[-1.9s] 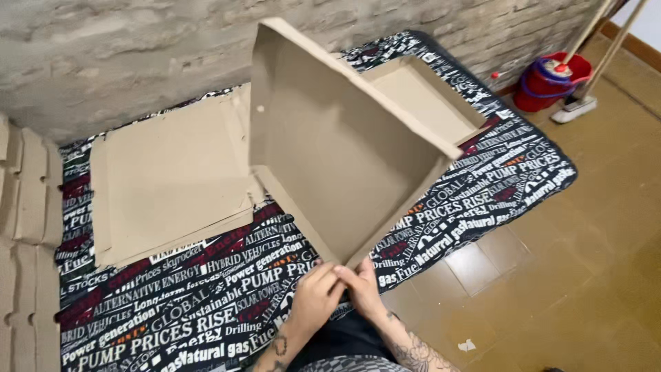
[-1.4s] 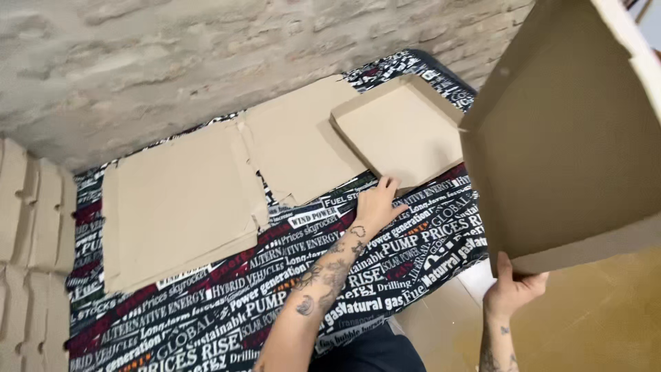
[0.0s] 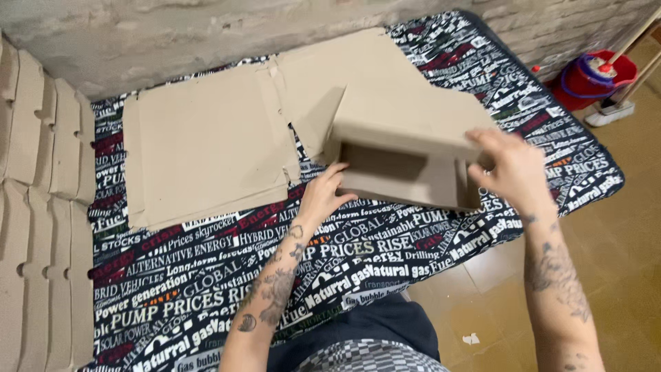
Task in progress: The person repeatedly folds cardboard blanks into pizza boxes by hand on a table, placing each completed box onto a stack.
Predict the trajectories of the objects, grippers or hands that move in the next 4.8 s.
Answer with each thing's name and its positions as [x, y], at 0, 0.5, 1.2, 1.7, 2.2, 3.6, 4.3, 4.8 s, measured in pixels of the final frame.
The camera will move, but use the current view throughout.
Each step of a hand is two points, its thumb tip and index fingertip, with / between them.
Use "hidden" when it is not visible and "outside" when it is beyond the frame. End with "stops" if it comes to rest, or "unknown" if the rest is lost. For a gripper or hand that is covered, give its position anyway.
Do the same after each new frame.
brown cardboard pizza box lid: [411, 122] [413, 144] [414, 144] [423, 147] [418, 145] [414, 149] [372, 140] outside
left hand: [359, 198]/[338, 193] [344, 194]/[323, 154] [341, 200]/[343, 161] [346, 202]/[350, 161] [353, 211]/[346, 163] [372, 177]/[334, 170] [294, 198]/[228, 191] outside
right hand: [475, 159]/[468, 135] [453, 224]/[447, 188] [461, 231]/[483, 172] [463, 224]/[477, 178] [452, 239]/[468, 195] [458, 195]/[473, 194] [431, 171]/[428, 162] [366, 195]/[379, 152]

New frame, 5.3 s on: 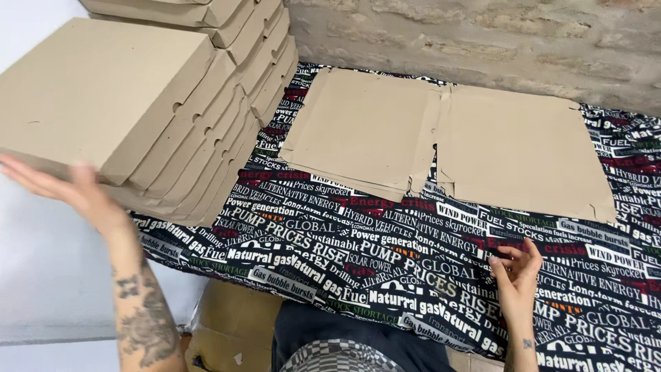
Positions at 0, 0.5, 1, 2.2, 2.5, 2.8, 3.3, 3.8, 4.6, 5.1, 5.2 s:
brown cardboard pizza box lid: [93, 95] [148, 80] hidden hidden hidden hidden hidden hidden hidden hidden hidden
brown cardboard pizza box base: [518, 150] [518, 150] [518, 150] [578, 73] [531, 73] [489, 166] [485, 186] [482, 171] [492, 170] [490, 213] [493, 208]
left hand: [64, 162]/[7, 165] [157, 158]/[103, 170] [454, 201]/[457, 168] [484, 82]/[518, 69] [429, 47]/[438, 29] [419, 120]/[420, 104] [420, 243]/[443, 226] [422, 233]/[423, 213] [414, 210]/[411, 210] [396, 191]/[401, 187] [405, 210]/[417, 203]
right hand: [495, 260]/[526, 239] [529, 259]/[556, 240] [536, 221]/[524, 211] [546, 216]/[509, 203] [579, 218]/[544, 199] [534, 218]/[553, 206] [536, 222]/[607, 224] [492, 232]/[487, 221] [476, 226]/[474, 223] [434, 259]/[432, 235] [438, 277]/[440, 238]

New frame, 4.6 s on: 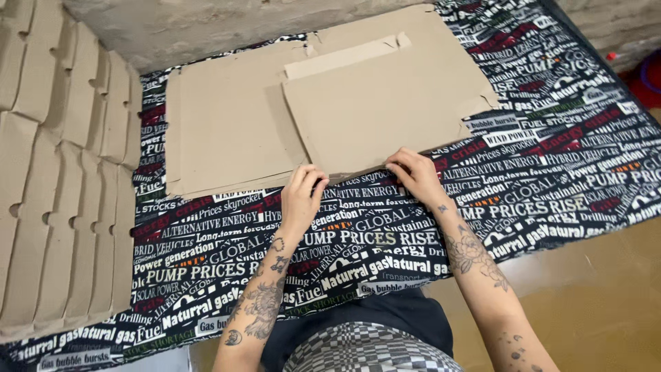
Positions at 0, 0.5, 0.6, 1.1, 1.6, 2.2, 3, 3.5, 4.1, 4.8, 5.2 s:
brown cardboard pizza box base: [374, 109] [386, 153] [386, 148] [361, 154] [336, 151] [388, 129] [402, 121] [472, 120] [490, 108] [506, 100] [506, 100]
brown cardboard pizza box lid: [232, 124] [232, 124] [232, 124] [232, 124] [232, 124] [232, 124] [232, 124] [247, 121] [239, 112] [257, 76] [333, 146]
left hand: [326, 179]/[325, 180] [300, 170]/[302, 164] [318, 183]/[326, 171] [281, 166]/[293, 158] [268, 171]/[281, 154] [328, 191]/[332, 182] [343, 183]/[342, 176] [299, 174]/[288, 137] [214, 179]/[225, 148] [184, 132]/[152, 130] [271, 169]/[246, 153]
right hand: [387, 165]/[385, 164] [361, 219]/[349, 197] [367, 237]/[354, 199] [476, 126]/[443, 104] [407, 161]/[406, 163] [423, 177]/[424, 178] [426, 176]/[430, 175] [512, 178]/[507, 172] [520, 166]/[522, 165] [432, 172]/[465, 144] [347, 219]/[336, 204]

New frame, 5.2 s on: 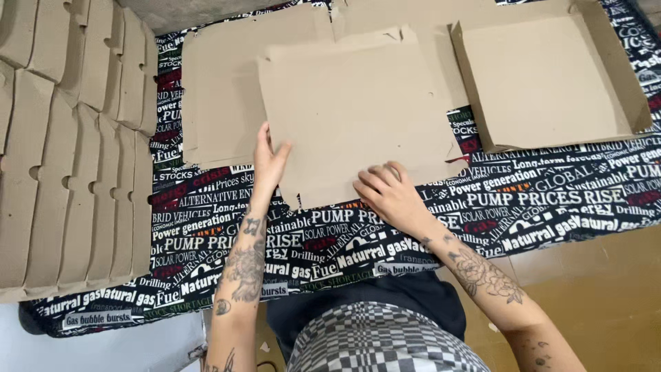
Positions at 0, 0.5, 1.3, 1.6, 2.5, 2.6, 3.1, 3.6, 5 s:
brown cardboard pizza box lid: [356, 116] [354, 102] [371, 86] [352, 97] [334, 81] [324, 87] [328, 84] [344, 83] [336, 113]
left hand: [285, 140]/[260, 122] [287, 188]/[289, 179] [274, 144]/[273, 142] [357, 199]/[363, 169] [316, 173]/[304, 179] [315, 174]/[305, 182] [318, 175]/[319, 173] [302, 162]/[298, 164] [333, 211]/[333, 211]
right hand: [362, 195]/[352, 179] [361, 174]/[360, 171] [396, 171]/[403, 163] [360, 190]/[364, 185] [349, 148]/[355, 145] [351, 146]/[357, 143] [356, 142]/[360, 143] [355, 145]/[358, 147] [360, 183]/[366, 180]

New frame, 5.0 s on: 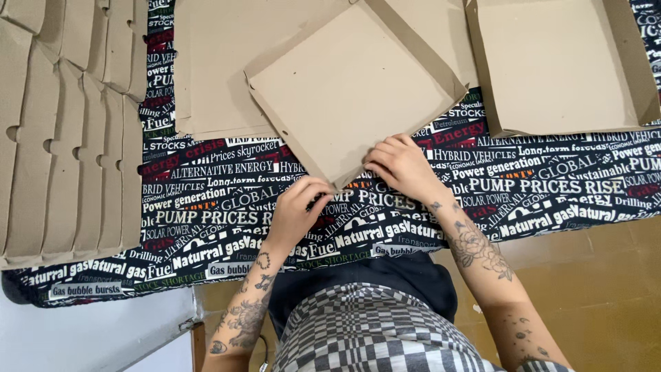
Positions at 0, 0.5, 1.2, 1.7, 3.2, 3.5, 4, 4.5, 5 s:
brown cardboard pizza box base: [560, 60] [560, 60] [560, 60] [560, 60] hidden [523, 40] [490, 114] [494, 122] [468, 145]
brown cardboard pizza box lid: [354, 91] [356, 91] [360, 128] [367, 114] [580, 77] outside outside [555, 35] [514, 73]
left hand: [335, 195]/[335, 196] [312, 191]/[311, 195] [262, 154]/[259, 146] [351, 224]/[344, 212] [460, 221]/[468, 197] [493, 156]/[502, 117] [405, 169]/[392, 160] [406, 161]/[396, 155] [401, 154]/[390, 142]
right hand: [363, 168]/[370, 165] [360, 168]/[362, 168] [411, 187]/[390, 177] [403, 180]/[405, 177] [491, 211]/[493, 224] [626, 229]/outside outside [624, 99]/[629, 65] [585, 144]/[579, 106]

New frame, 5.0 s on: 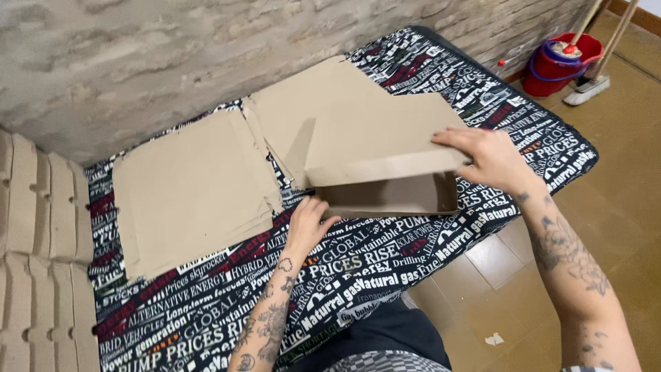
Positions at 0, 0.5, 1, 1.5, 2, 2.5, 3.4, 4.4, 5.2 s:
brown cardboard pizza box base: [387, 193] [385, 207] [384, 222] [388, 220] [390, 222] hidden hidden hidden hidden
brown cardboard pizza box lid: [382, 136] [386, 160] [390, 157] [393, 155] [390, 156] [387, 158] [381, 163] [277, 152] [231, 198]
left hand: [339, 219]/[327, 213] [327, 220]/[301, 180] [316, 192]/[307, 170] [335, 163]/[325, 172] [331, 225]/[307, 167] [330, 220]/[323, 178] [333, 188]/[311, 184] [209, 212]/[210, 206] [146, 248]/[166, 234]
right hand: [451, 166]/[434, 143] [435, 235]/[425, 199] [449, 224]/[483, 180] [459, 201]/[467, 190] [450, 233]/[467, 183] [449, 227]/[457, 198] [434, 208]/[452, 190] [376, 213]/[393, 159] [353, 264]/[378, 241]

